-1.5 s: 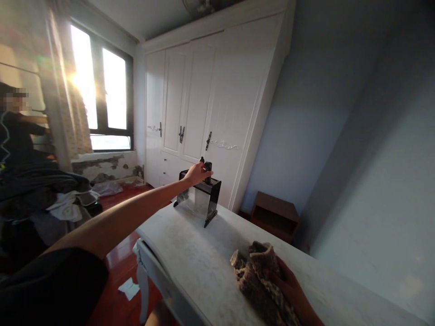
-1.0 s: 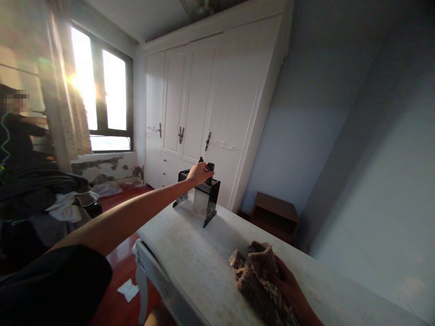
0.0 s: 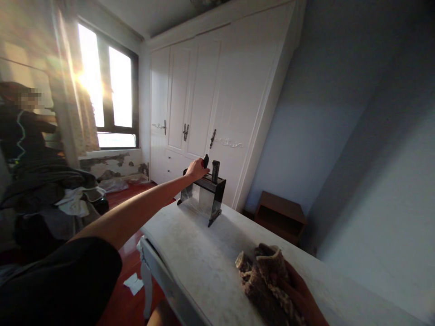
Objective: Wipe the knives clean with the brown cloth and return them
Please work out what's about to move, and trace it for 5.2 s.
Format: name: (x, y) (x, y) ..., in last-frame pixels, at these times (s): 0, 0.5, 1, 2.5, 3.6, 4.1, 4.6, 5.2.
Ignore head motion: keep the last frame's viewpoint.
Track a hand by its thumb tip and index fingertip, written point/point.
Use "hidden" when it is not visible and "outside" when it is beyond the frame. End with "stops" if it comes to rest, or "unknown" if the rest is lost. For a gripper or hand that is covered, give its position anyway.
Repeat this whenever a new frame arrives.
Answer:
brown patterned cloth: (267, 284) (267, 285) (268, 287) (273, 285) (294, 264) (292, 265) (293, 263) (287, 263)
black-handled honing steel: (205, 169) (205, 169) (207, 158) (280, 221) (308, 257) (303, 253) (304, 251) (301, 259)
left hand: (208, 170)/(204, 167) (208, 167)/(206, 165) (210, 147)/(207, 146) (275, 203)/(266, 197) (285, 261)/(277, 257) (278, 258)/(273, 256) (277, 256)/(271, 252) (281, 255)/(273, 273)
right hand: (275, 273)/(272, 256) (274, 272)/(272, 255) (274, 273)/(272, 254) (282, 261)/(275, 253) (310, 258)/(305, 254) (309, 257)/(303, 252) (313, 256)/(304, 251) (294, 263)/(291, 260)

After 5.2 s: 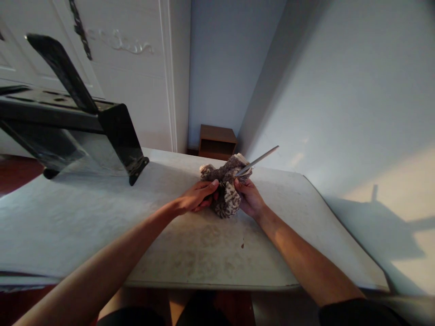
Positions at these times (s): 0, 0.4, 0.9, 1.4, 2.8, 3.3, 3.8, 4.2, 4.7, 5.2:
brown patterned cloth: (226, 185) (225, 187) (226, 185) (227, 186) (225, 185) (227, 185) (227, 183) (232, 183) (240, 179) (248, 177)
black-handled honing steel: (238, 175) (237, 179) (238, 177) (234, 178) (236, 178) (237, 178) (237, 177) (232, 179) (227, 181) (224, 177)
left hand: (221, 181)/(216, 198) (219, 181)/(213, 201) (220, 189)/(212, 184) (214, 181)/(212, 196) (222, 189)/(215, 194) (219, 193)/(212, 189) (215, 191)/(209, 184) (212, 193)/(208, 187) (205, 192)/(205, 188) (198, 186)/(197, 183)
right hand: (233, 182)/(229, 180) (230, 186)/(226, 183) (233, 177)/(232, 174) (234, 178)/(232, 175) (232, 178)/(231, 176) (233, 178)/(233, 176) (235, 175)/(235, 172) (241, 171)/(239, 171) (250, 167)/(249, 169) (258, 164)/(261, 166)

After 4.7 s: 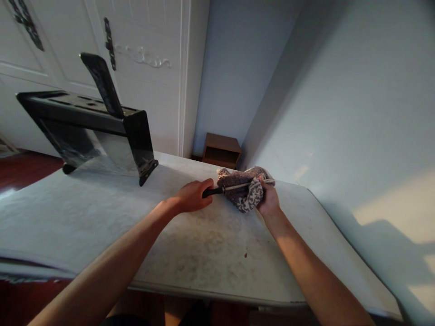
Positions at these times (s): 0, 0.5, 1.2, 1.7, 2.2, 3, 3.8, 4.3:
brown patterned cloth: (245, 187) (254, 186) (239, 186) (230, 189) (230, 190) stops
black-handled honing steel: (233, 187) (230, 184) (235, 183) (243, 185) stops
left hand: (211, 198)/(211, 194) (204, 191)/(203, 188) (213, 197)/(211, 196) (227, 201)/(217, 207) (227, 201)/(217, 206) (221, 198)/(216, 194) (223, 195)/(222, 191) (223, 193)/(221, 189)
right hand: (256, 176)/(255, 178) (264, 174)/(267, 175) (251, 176)/(248, 175) (234, 193)/(232, 187) (232, 190)/(233, 183) (232, 187)/(234, 179) (235, 185)/(235, 179) (234, 191)/(230, 186)

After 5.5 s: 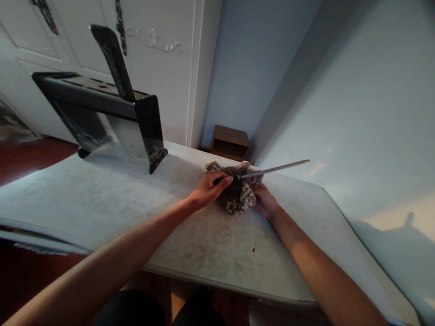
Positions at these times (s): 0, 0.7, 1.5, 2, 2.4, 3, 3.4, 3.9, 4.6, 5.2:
brown patterned cloth: (237, 187) (237, 187) (238, 186) (238, 184) (238, 182) (246, 178) (253, 176) (257, 176) (246, 179) (243, 180)
black-handled honing steel: (253, 175) (258, 190) (257, 186) (246, 171) (248, 176) (245, 177) (242, 176) (237, 173) (249, 178) (247, 179)
left hand: (233, 178)/(229, 186) (238, 184)/(226, 194) (238, 182)/(228, 187) (233, 174)/(224, 178) (235, 181)/(226, 181) (233, 181)/(225, 184) (223, 183)/(220, 178) (219, 176)/(216, 171) (230, 178)/(222, 191) (223, 187)/(223, 182)
right hand: (245, 187)/(241, 181) (244, 192)/(239, 182) (241, 188)/(240, 181) (246, 180)/(240, 176) (249, 177)/(244, 175) (262, 169)/(255, 169) (269, 169)/(262, 167) (273, 169)/(264, 167) (255, 173)/(252, 170) (253, 173)/(249, 172)

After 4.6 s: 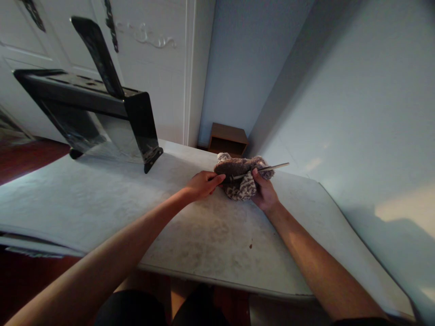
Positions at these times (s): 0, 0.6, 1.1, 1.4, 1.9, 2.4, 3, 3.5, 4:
black-handled honing steel: (245, 175) (243, 176) (233, 173) (231, 175) (234, 175) (246, 176) (247, 178) (241, 176) (240, 178)
left hand: (226, 175)/(219, 189) (219, 185)/(219, 179) (212, 167)/(209, 174) (207, 167)/(205, 176) (217, 175)/(212, 171) (220, 184)/(222, 179) (228, 187)/(227, 181) (228, 179)/(222, 188) (225, 174)/(217, 181)
right hand: (251, 170)/(248, 167) (249, 170)/(245, 169) (255, 168)/(250, 168) (262, 168)/(259, 168) (263, 167)/(257, 167) (243, 174)/(242, 170) (240, 177)/(241, 171) (241, 177)/(240, 172) (244, 172)/(241, 169)

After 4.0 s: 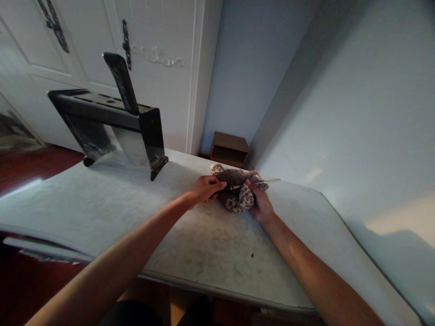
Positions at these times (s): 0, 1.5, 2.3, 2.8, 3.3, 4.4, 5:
black-handled honing steel: (242, 187) (254, 178) (258, 174) (259, 176) (250, 168) (257, 173) (252, 176)
left hand: (227, 183)/(220, 189) (231, 188)/(228, 175) (229, 199)/(230, 198) (232, 198)/(227, 199) (241, 206)/(231, 207) (235, 202)/(233, 190) (232, 185)/(232, 191)
right hand: (246, 181)/(243, 178) (238, 193)/(232, 188) (241, 190)/(242, 189) unknown

